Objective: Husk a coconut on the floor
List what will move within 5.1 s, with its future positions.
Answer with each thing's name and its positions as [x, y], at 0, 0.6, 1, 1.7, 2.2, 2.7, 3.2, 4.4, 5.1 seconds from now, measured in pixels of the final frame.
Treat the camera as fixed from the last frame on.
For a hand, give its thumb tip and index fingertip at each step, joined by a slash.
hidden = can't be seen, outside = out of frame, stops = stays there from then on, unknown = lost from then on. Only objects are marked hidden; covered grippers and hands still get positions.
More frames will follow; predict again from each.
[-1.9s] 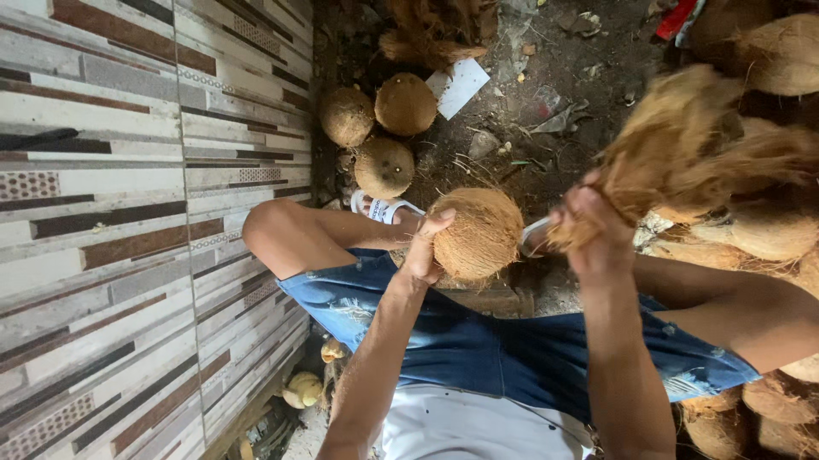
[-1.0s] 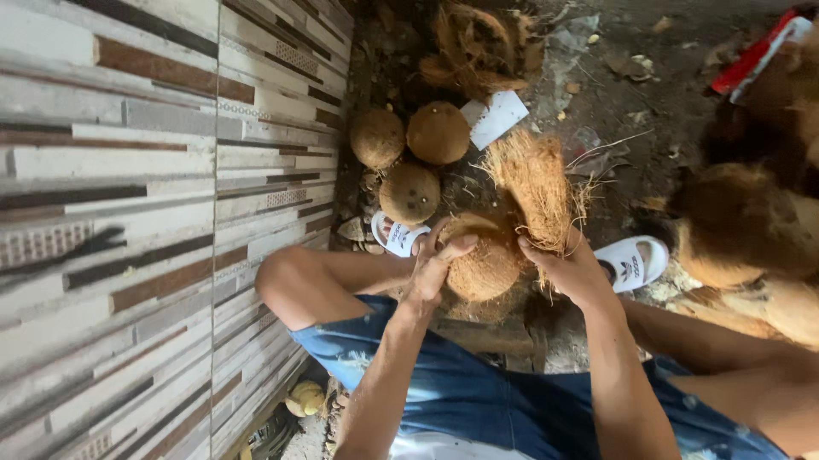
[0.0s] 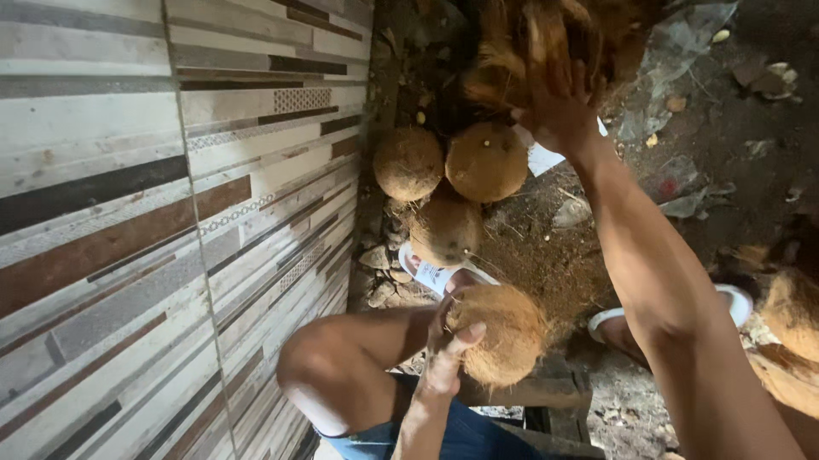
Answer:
bunch of torn coconut husk: [548, 49] [555, 86] stops
small husked coconut: [496, 335] [509, 320] [539, 276] [512, 235] [513, 234] [520, 228] [519, 233] [521, 240] [521, 240]
left hand: [481, 335]/[474, 297] [525, 326]/[485, 282] [548, 255]/[527, 229] [545, 262]/[504, 222] [551, 252]/[513, 210] [533, 250]/[508, 205] [527, 225]/[500, 201] outside outside
right hand: [509, 118]/[530, 64] [498, 311]/[508, 260] [529, 252]/[552, 234] [490, 263]/[521, 216] [532, 262]/[523, 230] [555, 249]/[560, 225] outside outside outside

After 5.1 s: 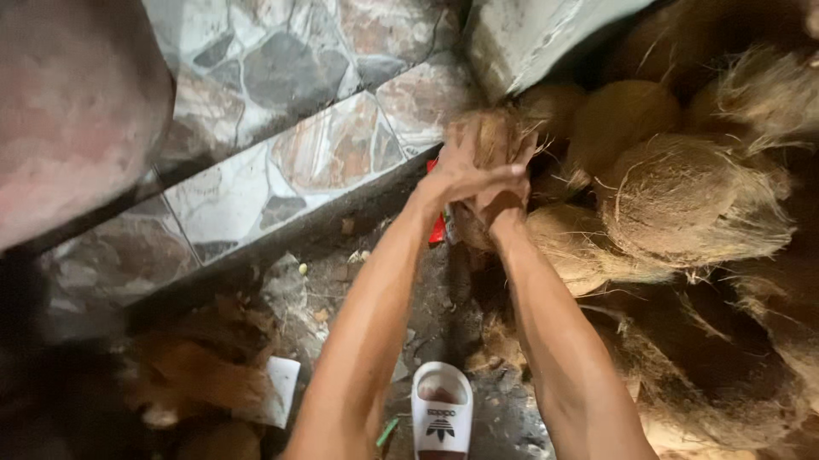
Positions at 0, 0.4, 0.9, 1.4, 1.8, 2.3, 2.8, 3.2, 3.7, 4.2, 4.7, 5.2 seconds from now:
large fibrous coconut: [490, 151] [492, 148] [474, 167] [517, 253] hidden outside outside outside outside outside outside outside
left hand: [523, 173]/[477, 120] [524, 176]/[466, 116] [518, 195]/[435, 156] [510, 305]/[455, 226] outside outside outside outside outside outside outside outside
right hand: [472, 190]/[520, 137] [492, 159]/[523, 139] [483, 177]/[504, 151] [490, 280]/[543, 190] outside outside outside outside outside outside outside outside

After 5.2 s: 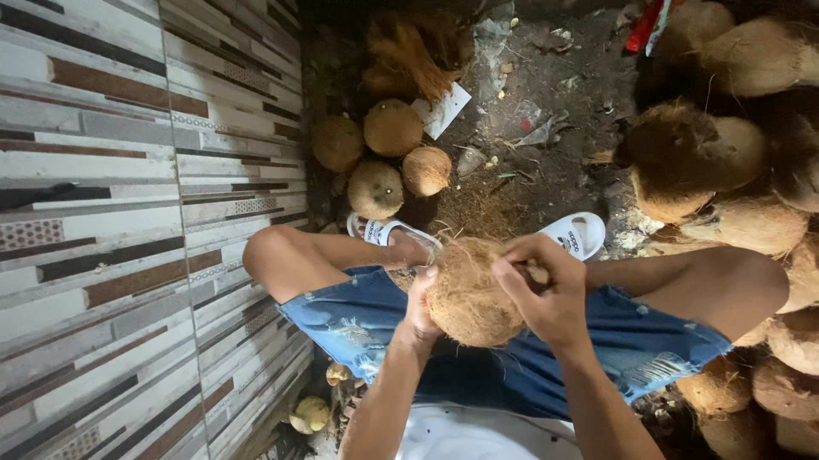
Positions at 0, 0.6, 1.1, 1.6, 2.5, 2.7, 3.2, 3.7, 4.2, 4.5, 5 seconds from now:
large fibrous coconut: [476, 293] [484, 300] [486, 282] [493, 278] [493, 300] [490, 279] [497, 296] [498, 286] [482, 269] [486, 269] [496, 275]
left hand: [436, 256]/[471, 249] [452, 265]/[479, 261] [442, 252]/[476, 243] [448, 279]/[469, 219] [474, 254]/[492, 259] [456, 235]/[487, 248] [458, 249]/[498, 257] [443, 240]/[487, 246] [424, 235]/[478, 241] [422, 262]/[467, 244] [435, 260]/[470, 242]
right hand: [494, 270]/[501, 264] [533, 251]/[540, 319] [597, 247]/[552, 251] [549, 236]/[545, 272] [551, 243]/[551, 302] [573, 237]/[562, 285] [540, 308]/[551, 326] [588, 232]/[554, 279] [575, 238]/[555, 209] [571, 217]/[551, 233] [590, 217]/[566, 245]

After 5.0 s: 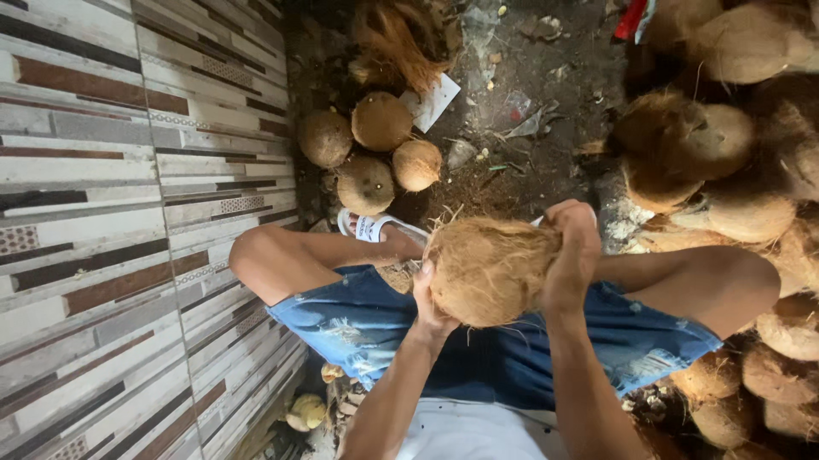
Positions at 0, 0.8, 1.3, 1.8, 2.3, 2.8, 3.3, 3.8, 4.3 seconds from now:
large fibrous coconut: [486, 271] [482, 281] [489, 275] [487, 277] [483, 276] [489, 286] [490, 295] [498, 253] [488, 250]
left hand: [425, 257]/[461, 238] [436, 258]/[476, 235] [442, 264]/[460, 227] [440, 268]/[452, 237] [435, 252]/[469, 235] [442, 249]/[486, 241] [433, 236]/[485, 239] [496, 255]/[471, 209] [469, 242]/[449, 223]
right hand: [579, 211]/[556, 239] [507, 261]/[545, 288] [540, 222]/[557, 254] [536, 210]/[546, 250] [535, 274]/[554, 294] [562, 246]/[554, 302] [510, 278]/[493, 297] [559, 221]/[530, 234] [503, 226]/[527, 211]

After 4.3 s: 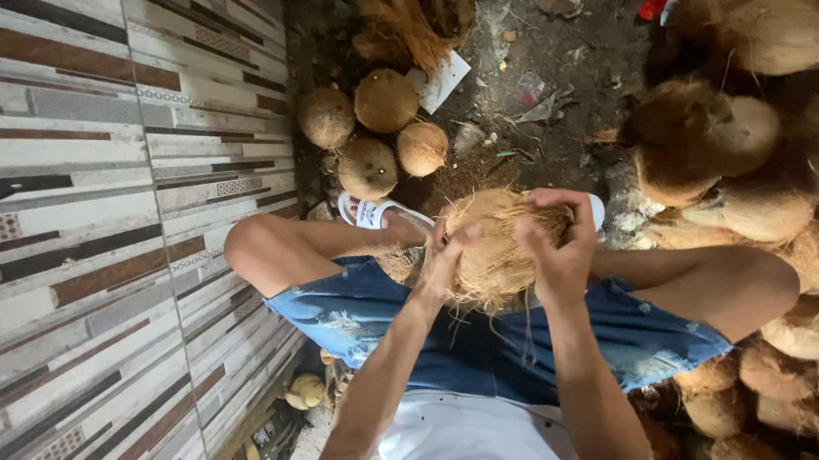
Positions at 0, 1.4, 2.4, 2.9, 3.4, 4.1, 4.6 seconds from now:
large fibrous coconut: [496, 247] [482, 264] [482, 306] [484, 326] [492, 335] [492, 343] [497, 343]
left hand: [476, 237]/[454, 214] [482, 296]/[441, 227] [455, 255]/[485, 252] [464, 273]/[500, 274] [467, 282]/[508, 286] [462, 280]/[509, 291] [470, 293]/[507, 298]
right hand: [515, 223]/[541, 208] [552, 203]/[526, 222] [499, 346]/[504, 328] [501, 367]/[510, 358] [498, 397]/[515, 374] [495, 414]/[498, 384] [508, 391]/[524, 379]

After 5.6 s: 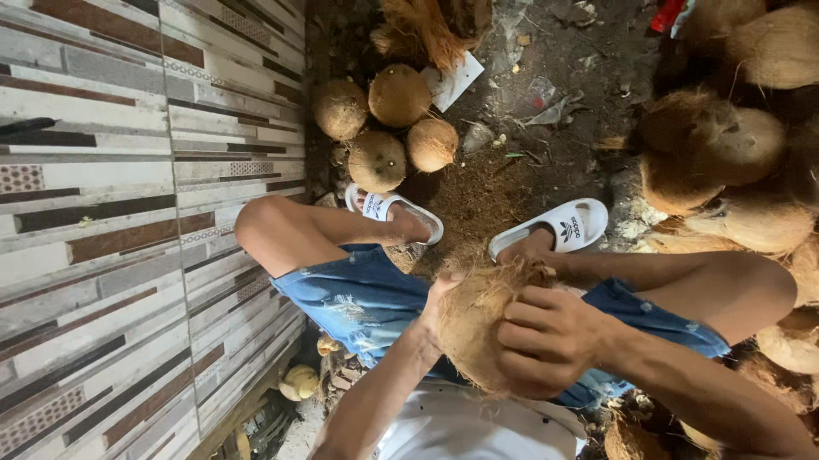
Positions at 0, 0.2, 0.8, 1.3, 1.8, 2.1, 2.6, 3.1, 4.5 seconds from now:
large fibrous coconut: [493, 327] [493, 324] [485, 306] [495, 313] [491, 296] [471, 258] [486, 261] [501, 241] [516, 254]
left hand: [465, 279]/[510, 279] [459, 281]/[498, 282] [456, 273]/[502, 261] [458, 270]/[510, 263] [443, 269]/[491, 255] [424, 261]/[462, 214] [433, 258]/[463, 208] [518, 271]/[483, 186] [503, 233]/[481, 227]
right hand: [501, 373]/[522, 364] [516, 350]/[536, 348] [523, 356]/[526, 334] [513, 360]/[530, 342] [526, 313]/[533, 300] [510, 271]/[550, 184] [611, 189]/[572, 247] [578, 216]/[545, 271] [639, 202]/[617, 262]

